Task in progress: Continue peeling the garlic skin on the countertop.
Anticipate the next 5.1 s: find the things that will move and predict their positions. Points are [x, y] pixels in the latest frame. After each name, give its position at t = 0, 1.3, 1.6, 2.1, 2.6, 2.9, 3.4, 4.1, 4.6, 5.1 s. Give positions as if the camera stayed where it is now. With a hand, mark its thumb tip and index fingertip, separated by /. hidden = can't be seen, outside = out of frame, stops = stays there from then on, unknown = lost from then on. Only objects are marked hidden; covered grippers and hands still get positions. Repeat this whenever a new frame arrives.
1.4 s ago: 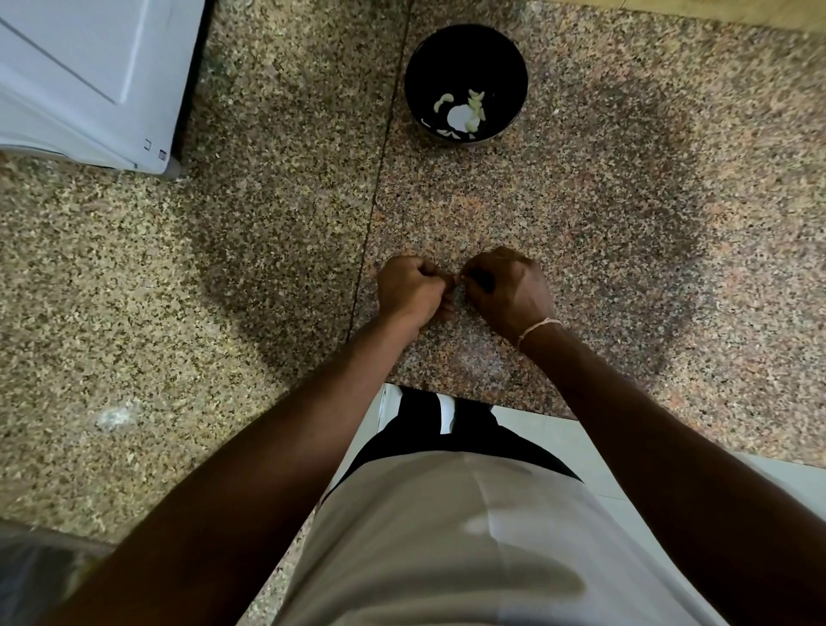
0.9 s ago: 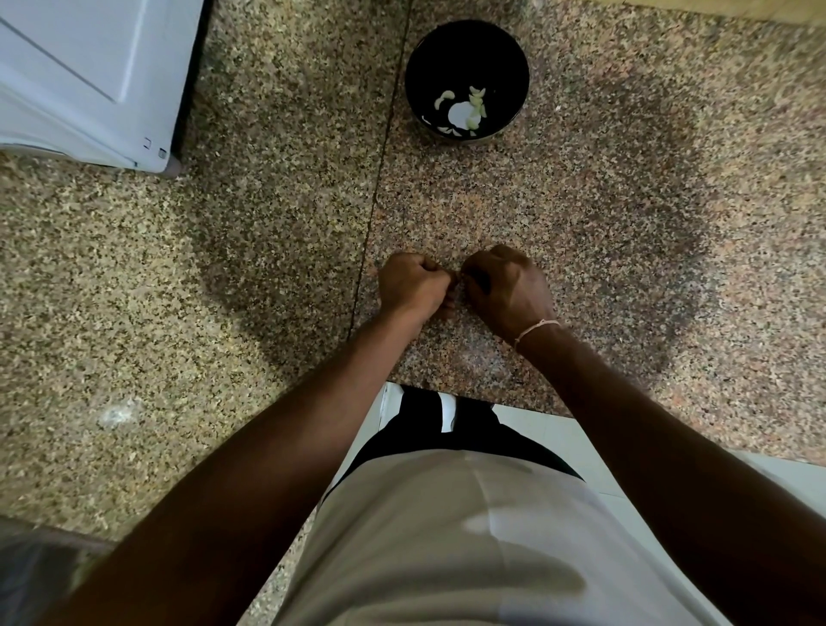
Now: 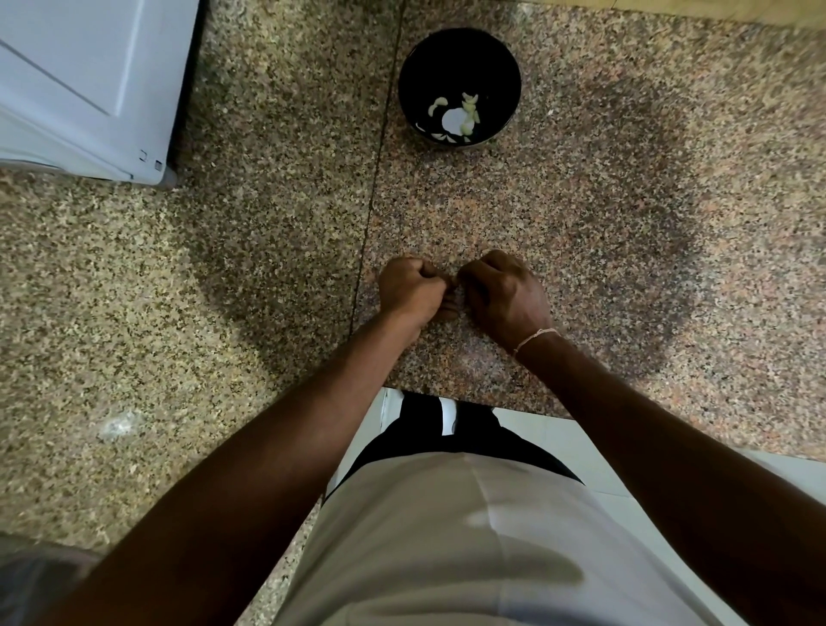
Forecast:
garlic clove: hidden hidden hidden hidden [481, 240] [528, 171] [653, 78] [697, 66] [663, 96] [641, 123]
left hand: [439, 288]/[442, 286] [437, 286]/[443, 287] [437, 285]/[441, 286] [444, 287]/[443, 285] [472, 244]/[475, 252] [519, 160]/[512, 183] [646, 59]/[634, 96] [685, 45]/[673, 87] [640, 84]/[623, 130] [612, 117]/[603, 149]
right hand: [473, 277]/[469, 276] [471, 277]/[468, 273] [469, 278]/[467, 274] [470, 274]/[469, 272] [496, 244]/[489, 235] [550, 171]/[540, 157] [665, 90]/[668, 63] [702, 91]/[711, 43] [679, 120]/[685, 64] [662, 133]/[664, 99]

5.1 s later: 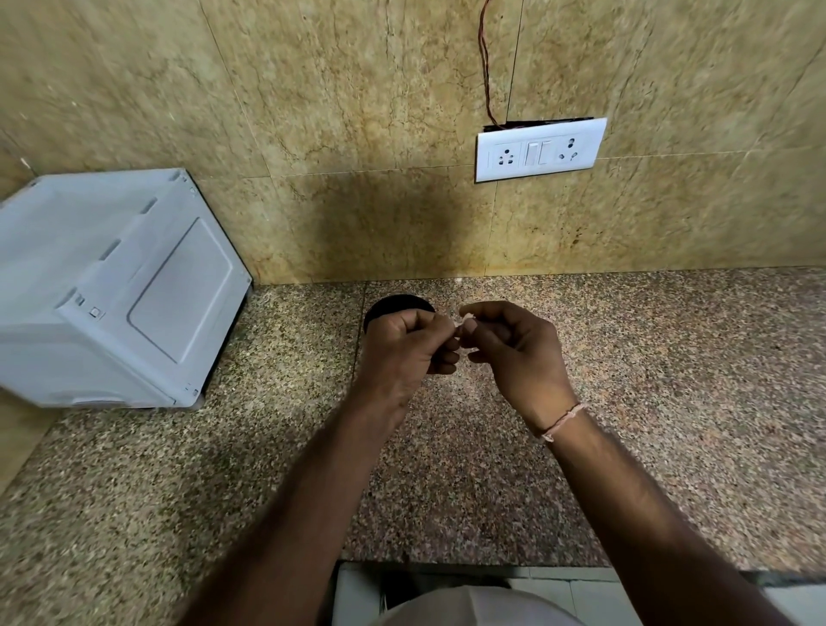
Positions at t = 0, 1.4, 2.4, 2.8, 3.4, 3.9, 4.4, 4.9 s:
garlic clove: [461, 323] [436, 444] stops
left hand: [447, 322]/[451, 335] [433, 446]/[433, 449] [435, 453]/[430, 455] stops
right hand: [471, 325]/[465, 313] [442, 449]/[435, 441] stops

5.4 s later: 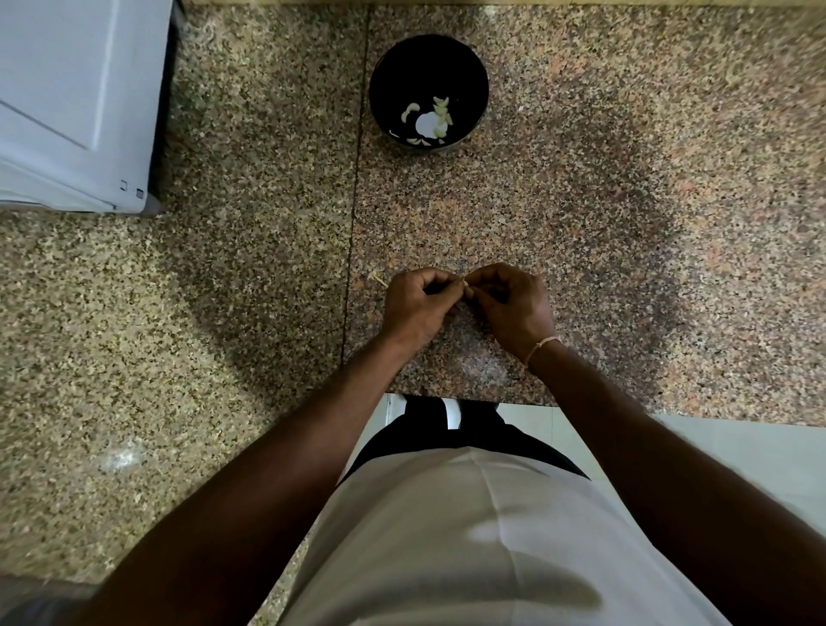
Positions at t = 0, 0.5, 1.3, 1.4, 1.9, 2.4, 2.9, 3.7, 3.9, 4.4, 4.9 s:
left hand: [459, 287]/[462, 292] [460, 288]/[459, 291] [453, 287]/[454, 292] [453, 287]/[454, 291] [454, 292]/[452, 289] [461, 292]/[461, 291] [462, 294]/[461, 297] [460, 291]/[457, 292] [458, 292]/[458, 292] [457, 292]/[458, 290] [446, 288]/[445, 289]

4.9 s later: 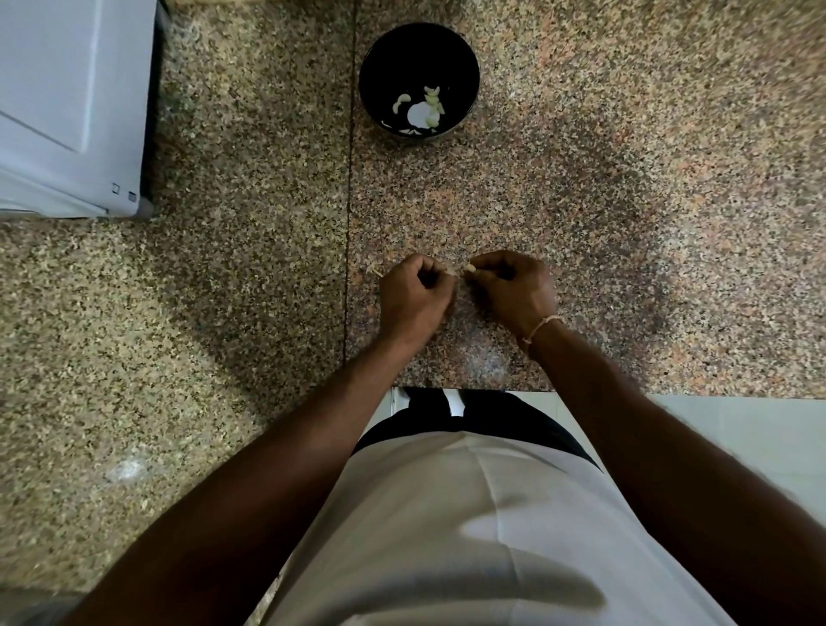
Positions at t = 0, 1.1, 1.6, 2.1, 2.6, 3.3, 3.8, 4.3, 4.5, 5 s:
left hand: [446, 278]/[444, 280] [432, 282]/[434, 278] [468, 276]/[468, 267] [457, 271]/[461, 281] [438, 278]/[445, 294] [415, 287]/[436, 300] [417, 286]/[424, 289] [409, 301]/[414, 287] [426, 303]/[431, 295] [409, 312]/[410, 301]
right hand: [471, 271]/[473, 266] [476, 277]/[472, 270] [483, 280]/[479, 274] [482, 273]/[483, 261] [469, 286]/[470, 280] [499, 272]/[484, 267] [494, 265]/[482, 255] [468, 303]/[441, 289] [463, 295]/[441, 286] [461, 301]/[439, 290]

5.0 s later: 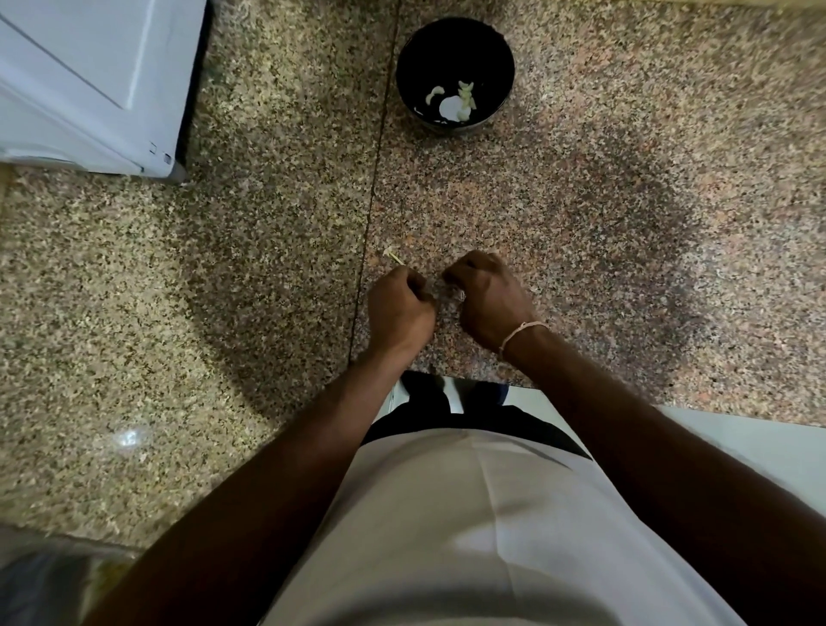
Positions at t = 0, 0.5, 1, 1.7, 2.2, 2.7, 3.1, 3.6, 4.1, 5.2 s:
garlic skin scraps: hidden hidden hidden hidden hidden hidden hidden [435, 299] [400, 305] [360, 303]
left hand: [421, 297]/[423, 286] [442, 299]/[446, 293] [434, 294]/[443, 284] [424, 297]/[440, 287] [428, 298]/[439, 288] [430, 294]/[431, 286] [417, 280]/[433, 283] [439, 272]/[454, 285] [395, 283]/[416, 292] [357, 266]/[351, 291]
right hand: [473, 290]/[452, 278] [477, 305]/[456, 292] [485, 300]/[474, 282] [475, 297]/[461, 289] [470, 294]/[462, 283] [440, 299]/[438, 292] [485, 288]/[477, 285] [454, 284]/[463, 282] [440, 259]/[434, 271] [397, 242]/[397, 235]

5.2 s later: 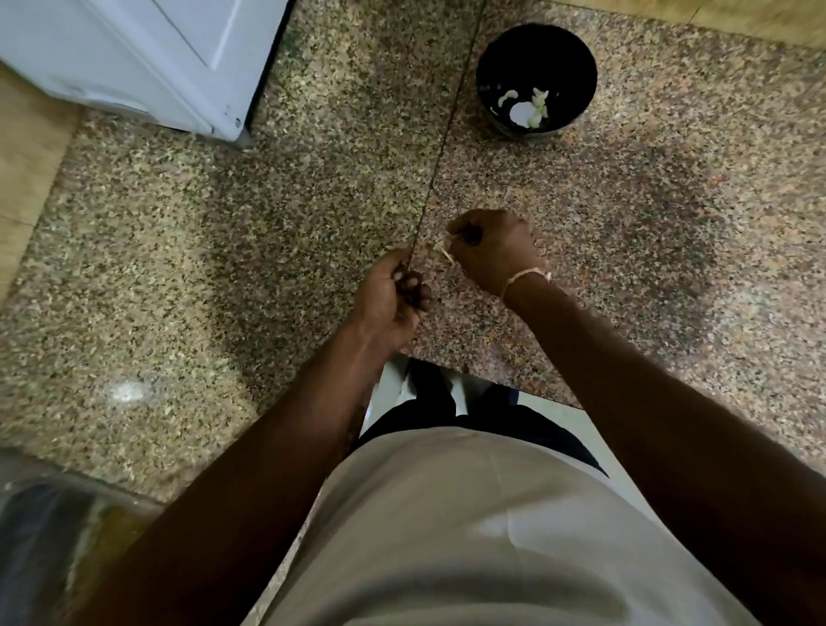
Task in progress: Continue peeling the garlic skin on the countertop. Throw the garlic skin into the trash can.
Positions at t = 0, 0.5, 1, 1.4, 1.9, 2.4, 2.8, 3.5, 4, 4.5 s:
garlic clove: [548, 276] [548, 276] [548, 276] [548, 276] [514, 249] [489, 210] stops
thin garlic stalk: [447, 253] [448, 261] [486, 292] [487, 299] [464, 281] [438, 267] [463, 277] [470, 283] [467, 306] [465, 344]
garlic skin scraps: [409, 292] [419, 298] [492, 291] [495, 300] [474, 277] [446, 261] [473, 273] [476, 278] [475, 307] [474, 348]
left hand: [410, 255]/[405, 278] [417, 277]/[431, 285] [487, 266]/[504, 278] [493, 270]/[507, 283] [467, 251]/[480, 261] [439, 238]/[453, 245] [466, 245]/[482, 255] [479, 248]/[494, 262] [459, 283]/[477, 288] [453, 330]/[470, 329]
right hand: [455, 237]/[454, 230] [453, 264]/[453, 255] [518, 275]/[525, 271] [559, 286]/[563, 280] [514, 249]/[516, 244] [497, 212]/[501, 210] [571, 241]/[560, 222] [560, 272]/[552, 228] [557, 266]/[536, 236] [514, 299]/[493, 284]

